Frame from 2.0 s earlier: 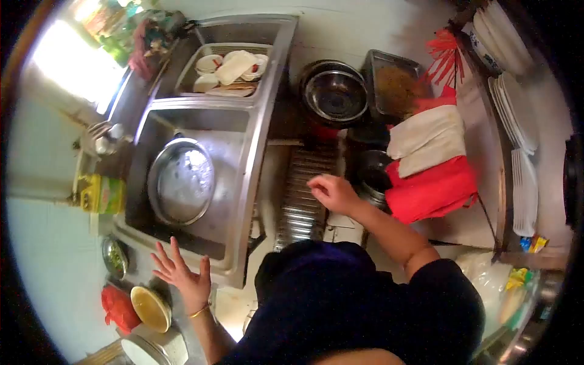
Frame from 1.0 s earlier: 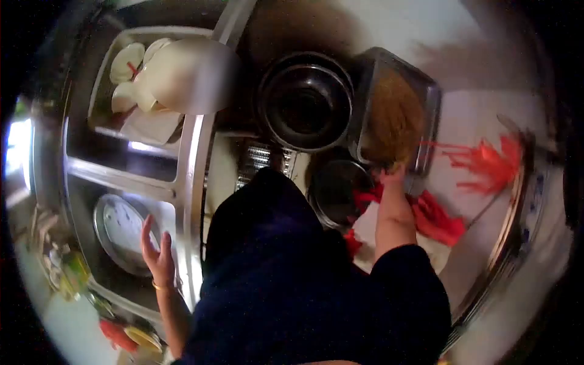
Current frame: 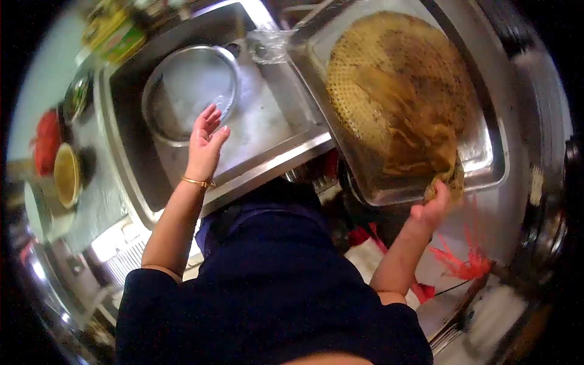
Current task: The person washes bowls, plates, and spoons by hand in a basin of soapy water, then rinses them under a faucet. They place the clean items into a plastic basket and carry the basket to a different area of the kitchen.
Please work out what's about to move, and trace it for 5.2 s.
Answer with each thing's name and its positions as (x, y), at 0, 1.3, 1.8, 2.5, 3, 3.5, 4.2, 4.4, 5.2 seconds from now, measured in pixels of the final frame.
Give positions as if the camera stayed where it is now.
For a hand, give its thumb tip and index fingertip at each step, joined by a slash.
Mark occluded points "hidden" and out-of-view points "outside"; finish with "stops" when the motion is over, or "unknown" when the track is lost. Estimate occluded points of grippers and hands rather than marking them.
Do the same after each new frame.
rectangular metal tray: (401, 100) (259, 23) (384, 142) (411, 219) (420, 214) stops
round woven bamboo mat: (399, 82) (190, 37) (386, 137) (408, 220) hidden hidden hidden hidden hidden
yellow-brown cloth: (415, 132) (317, 81) (356, 187) (403, 238) (316, 142) outside outside stops
left hand: (227, 129)/(215, 107) (167, 155)/(167, 145) (167, 165)/(174, 156) (264, 128)/(264, 121) (288, 157)/(270, 92) unknown
right hand: (440, 181)/(444, 172) (335, 42)/(346, 24) (405, 210)/(400, 202) (398, 246)/(398, 247) (347, 162)/(342, 141) outside outside outside (310, 53)/(301, 45)

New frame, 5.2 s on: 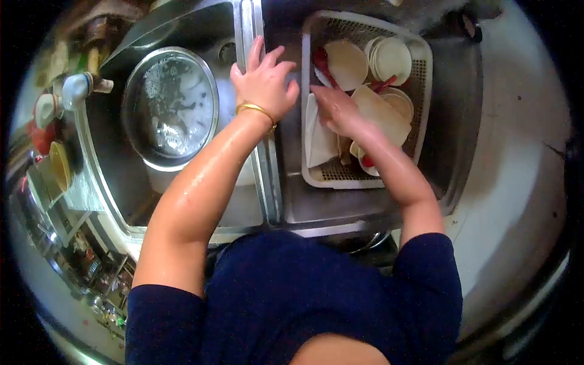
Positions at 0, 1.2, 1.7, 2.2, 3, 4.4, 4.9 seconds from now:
white square plate: (320, 132) (410, 55) (366, 28) (404, 169) outside hidden hidden
cream wavy rectangular plate: (383, 116) (383, 116) (383, 116) (383, 116) (383, 116) (363, 58) (355, 67)
left hand: (290, 80)/(291, 66) (394, 26)/(399, 42) (339, 3)/(363, 13) (292, 195)/(298, 178) (297, 197)/(296, 180) (296, 185)/(287, 181) (296, 184)/(286, 182)
right hand: (326, 109)/(318, 92) (454, 46)/(447, 46) (378, 74)/(401, 38) (408, 222)/(422, 210) outside (351, 85)/(355, 52) (392, 104)/(397, 94)

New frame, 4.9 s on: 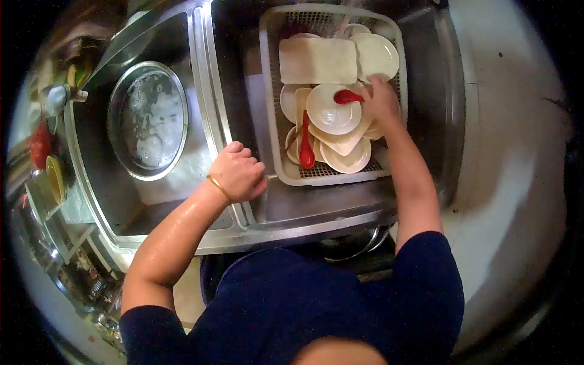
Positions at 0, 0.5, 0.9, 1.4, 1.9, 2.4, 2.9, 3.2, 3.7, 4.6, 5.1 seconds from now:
cream wavy rectangular plate: (318, 61) (318, 61) (318, 61) hidden hidden hidden hidden hidden (372, 119) (390, 17) (322, 24)
cream wavy rectangular plate: (305, 123) (304, 101) (302, 75) (316, 24) (327, 30) (322, 35) (313, 24) (311, 10) (317, 13) (334, 23) (312, 16)
cream wavy rectangular plate: (343, 137) (330, 138) (415, 106) (357, 31) (370, 42) (328, 51) (315, 28) (308, 12) (315, 16) (335, 29) (317, 20)
red soup spoon: (349, 97) (333, 83) stops
small round white dish: (333, 109) (320, 107) (336, 108) (336, 108) (336, 108) (336, 108) (336, 108) (336, 108) hidden hidden hidden
left hand: (259, 180)/(248, 178) (304, 105)/(303, 110) (294, 82)/(289, 79) (312, 9)/(315, 16) (321, 7)/(319, 6) outside outside outside outside outside/(326, 1) outside
right hand: (363, 91)/(369, 80) (350, 111)/(346, 111) (437, 99)/(435, 98) (358, 9)/(357, 12) (381, 11)/(377, 13) (352, 109)/(382, 93) (369, 129)/(375, 127) (346, 119)/(345, 121) (389, 114)/(393, 111) (396, 53)/(396, 45) outside

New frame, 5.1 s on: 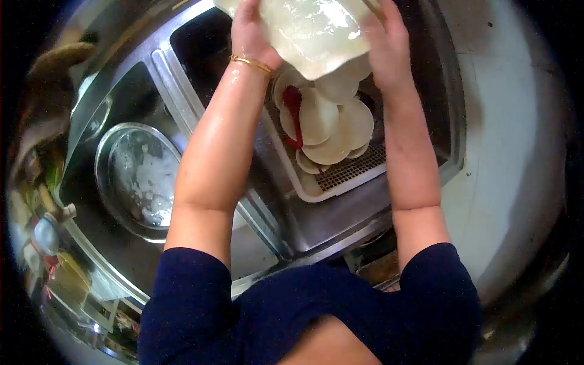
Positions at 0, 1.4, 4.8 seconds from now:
cream wavy rectangular plate: (306, 29) (317, 37) (321, 36)
right hand: (358, 5)/outside (358, 107)/(357, 100) (292, 113)/(288, 107)

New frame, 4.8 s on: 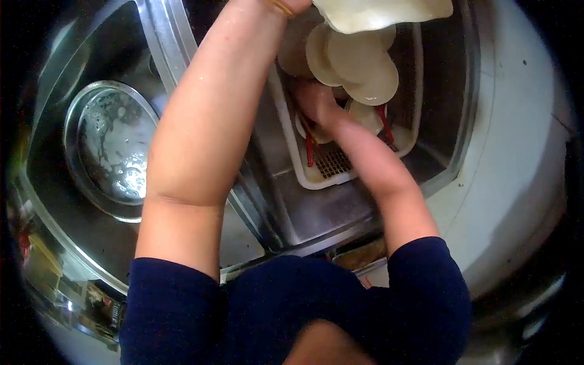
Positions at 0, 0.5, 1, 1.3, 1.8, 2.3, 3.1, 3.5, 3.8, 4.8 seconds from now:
cream wavy rectangular plate: hidden hidden hidden hidden hidden hidden (365, 102) (198, 298) (180, 327) outside
cream wavy rectangular plate: (383, 13) (383, 13) outside outside outside outside (362, 96) (206, 298) (180, 327) outside
cream wavy rectangular plate: hidden hidden hidden hidden hidden outside (360, 100) (199, 299) (176, 328) outside
right hand: (296, 87)/(292, 79) (319, 109)/(319, 105) unknown

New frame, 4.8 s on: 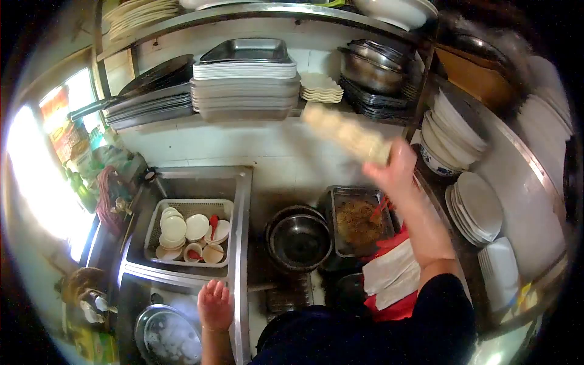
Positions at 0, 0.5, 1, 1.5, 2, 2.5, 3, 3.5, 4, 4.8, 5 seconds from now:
cream wavy rectangular plate: (347, 134) (322, 85) hidden hidden hidden hidden hidden hidden hidden hidden hidden
cream wavy rectangular plate: (347, 132) (322, 84) hidden hidden hidden hidden hidden hidden hidden hidden hidden
cream wavy rectangular plate: (347, 134) (322, 85) hidden hidden hidden hidden hidden hidden hidden hidden hidden
white plastic dish basket: (189, 233) (189, 233) (189, 233) (190, 233) (199, 235) (202, 233) (190, 280) (193, 292) (211, 278) (327, 225) (360, 224)
red soup spoon: (214, 226) (214, 226) (214, 226) (214, 226) (204, 218) (216, 225) (221, 289) (243, 280) (244, 275) (343, 226) (370, 228)
left hand: (204, 288)/(211, 284) (191, 350)/(193, 346) (182, 352)/(183, 349) (183, 244)/(185, 255) (190, 255)/(189, 261) (181, 273)/(175, 272) (186, 331)/(179, 324) (189, 340)/(180, 326) (211, 331)/(198, 313) (309, 250)/(303, 241) (341, 235)/(337, 227)
right hand: (361, 163)/(379, 150) (314, 90)/(324, 76) (314, 73)/(321, 62) (210, 204)/(206, 195) (214, 194)/(217, 190) (244, 190)/(248, 190) (235, 251)/(239, 245) (255, 261)/(253, 256) (274, 282)/(280, 280) (360, 253)/(360, 254) (384, 254)/(383, 254)

